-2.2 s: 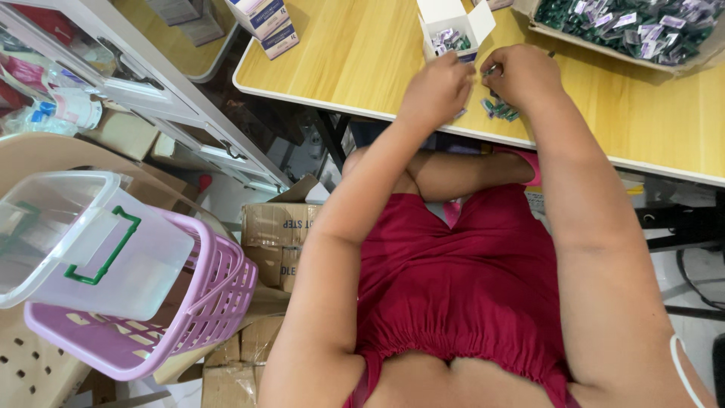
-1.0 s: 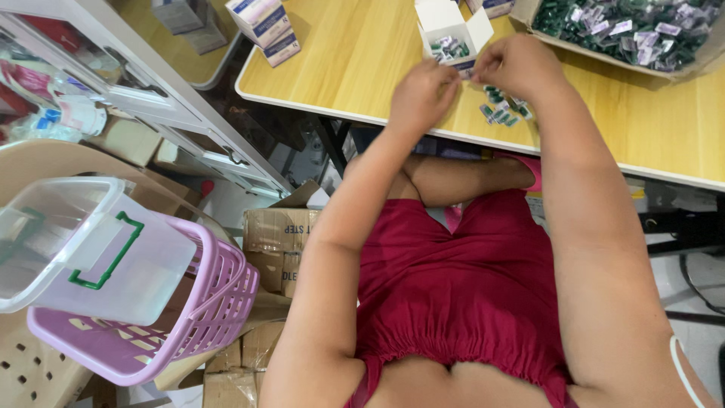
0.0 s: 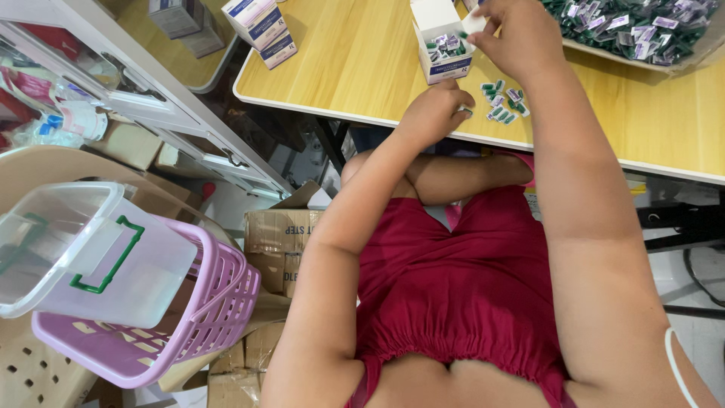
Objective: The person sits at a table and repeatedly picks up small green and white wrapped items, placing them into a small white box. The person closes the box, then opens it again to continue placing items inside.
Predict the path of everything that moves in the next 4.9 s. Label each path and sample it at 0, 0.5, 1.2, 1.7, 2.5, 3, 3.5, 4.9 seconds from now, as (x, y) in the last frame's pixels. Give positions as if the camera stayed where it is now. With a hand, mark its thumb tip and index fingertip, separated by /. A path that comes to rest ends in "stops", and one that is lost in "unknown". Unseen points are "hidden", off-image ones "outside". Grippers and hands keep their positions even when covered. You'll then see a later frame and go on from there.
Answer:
left hand: (467, 116)/(468, 109) (449, 48)/(451, 29) (486, 101)/(493, 85) (461, 53)/(468, 46) (493, 125)/(491, 109) (478, 101)/(483, 101) (462, 67)/(464, 59) (451, 20)/(459, 14)
right hand: (476, 40)/(480, 23) (487, 89)/(488, 88) (482, 34)/(487, 20) (497, 90)/(489, 87) (493, 71)/(488, 74) (504, 74)/(505, 58) (499, 67)/(507, 67) (562, 74)/(568, 44)

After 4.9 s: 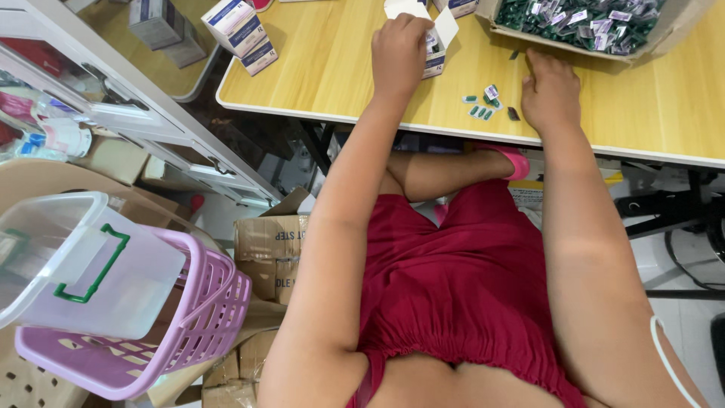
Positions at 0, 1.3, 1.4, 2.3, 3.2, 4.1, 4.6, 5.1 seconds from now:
small open white box: (432, 43) (428, 50) (426, 51) (449, 76) stops
left hand: (423, 33)/(429, 27) (424, 45)/(387, 19) (419, 44)/(388, 24) (460, 99)/(447, 62) (466, 124)/(474, 105) (462, 79)/(463, 59) (466, 126)/(464, 116) (470, 68)/(464, 60)
right hand: (529, 81)/(532, 53) (498, 78)/(501, 70) (499, 80)/(501, 75) (526, 67)/(520, 65) (510, 65)/(507, 62) (510, 115)/(516, 108) (509, 88)/(513, 89) (506, 92)/(508, 88)

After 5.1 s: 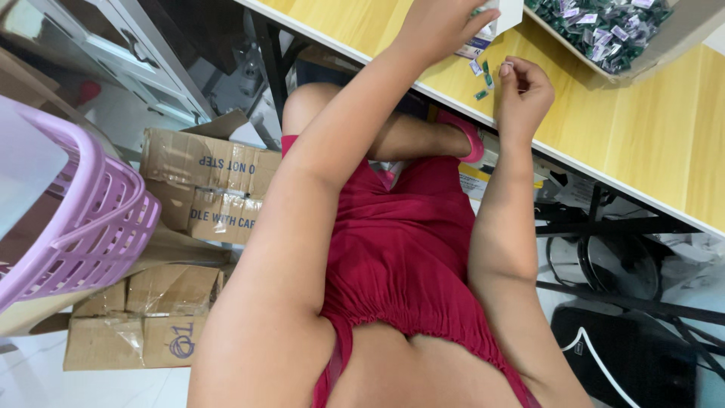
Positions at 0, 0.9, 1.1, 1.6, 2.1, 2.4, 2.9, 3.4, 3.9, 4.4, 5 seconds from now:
green wrapped capsule: (481, 94) (481, 94) (481, 94) (481, 94) (481, 94) (481, 94) (499, 37) hidden hidden hidden hidden
bunch of green and white wrapped capsules: hidden hidden hidden hidden hidden hidden hidden hidden outside (493, 69) (494, 80)
left hand: (488, 21)/(484, 10) (479, 30)/(477, 19) (475, 12)/outside (475, 59)/(466, 56) (477, 66)/(466, 61) (484, 87)/(469, 71) (490, 50)/(486, 40) (477, 28)/(483, 15) (475, 30)/(477, 23) (477, 62)/(475, 57) (475, 85)/(472, 70)
right hand: (507, 65)/(510, 61) (484, 71)/(494, 63) (488, 66)/(492, 63) (522, 36)/(529, 35) (520, 31)/(527, 38) (555, 17)/(559, 24) (569, 36)/(567, 42) (576, 27)/outside outside (486, 76)/(491, 61) (484, 84)/(486, 72)

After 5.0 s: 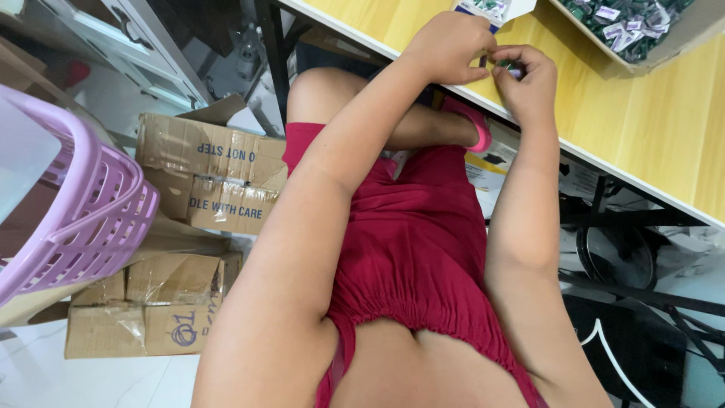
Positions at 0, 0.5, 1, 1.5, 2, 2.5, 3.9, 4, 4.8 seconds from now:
left hand: (486, 73)/(484, 56) (486, 54)/(482, 55) unknown
right hand: (495, 71)/(497, 58) (507, 60)/(508, 51) (507, 62)/(509, 52) (507, 60)/(516, 46) (524, 55)/(541, 40) unknown

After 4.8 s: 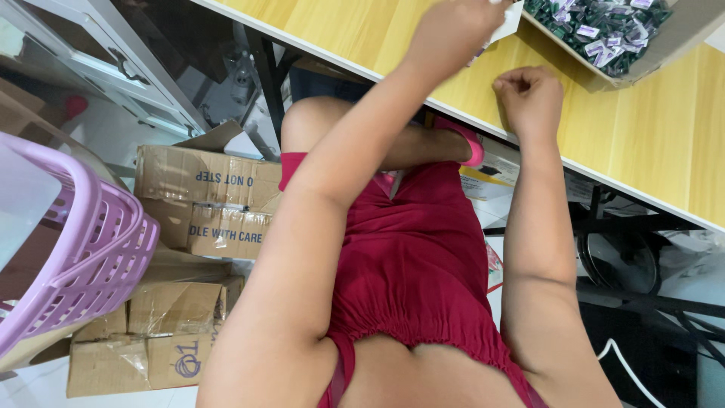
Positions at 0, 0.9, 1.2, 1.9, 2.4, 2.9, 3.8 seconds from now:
bunch of green and white wrapped capsules: hidden hidden hidden hidden (488, 74) (501, 65) (520, 15)
left hand: (493, 33)/(502, 15) (456, 42)/(459, 33) (453, 46)/(453, 38) (449, 52)/(451, 45) (491, 95)/(479, 85) (472, 60)/(471, 47) (461, 17)/outside

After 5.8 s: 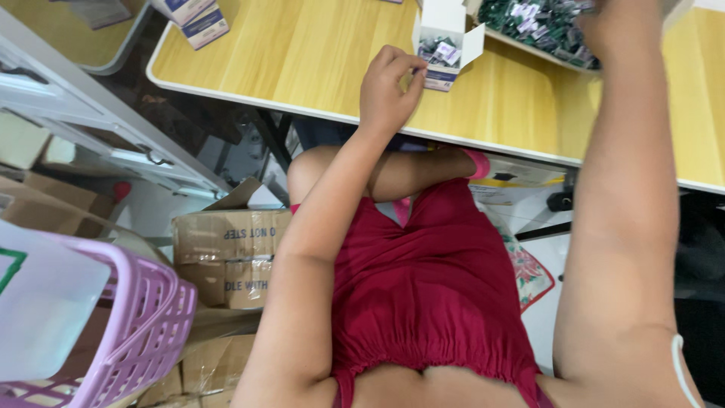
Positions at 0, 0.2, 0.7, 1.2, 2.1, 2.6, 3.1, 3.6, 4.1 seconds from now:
green and white wrapped capsule: hidden hidden hidden (590, 6) (557, 25) (560, 18) hidden hidden hidden
left hand: (424, 73)/(424, 64) (475, 66)/(475, 57) (538, 34)/(553, 17) (527, 15)/(532, 12) (531, 1)/outside (457, 46)/(462, 16) (427, 63)/(428, 40) (423, 67)/(425, 49) (425, 69)/(427, 55)
right hand: (591, 23)/(596, 1) (573, 62)/(575, 20) (574, 20)/(576, 13) (588, 3)/outside (572, 23)/(579, 6) (562, 16)/(568, 17) (480, 35)/(471, 24) (478, 23)/(474, 13) (527, 41)/(528, 15)

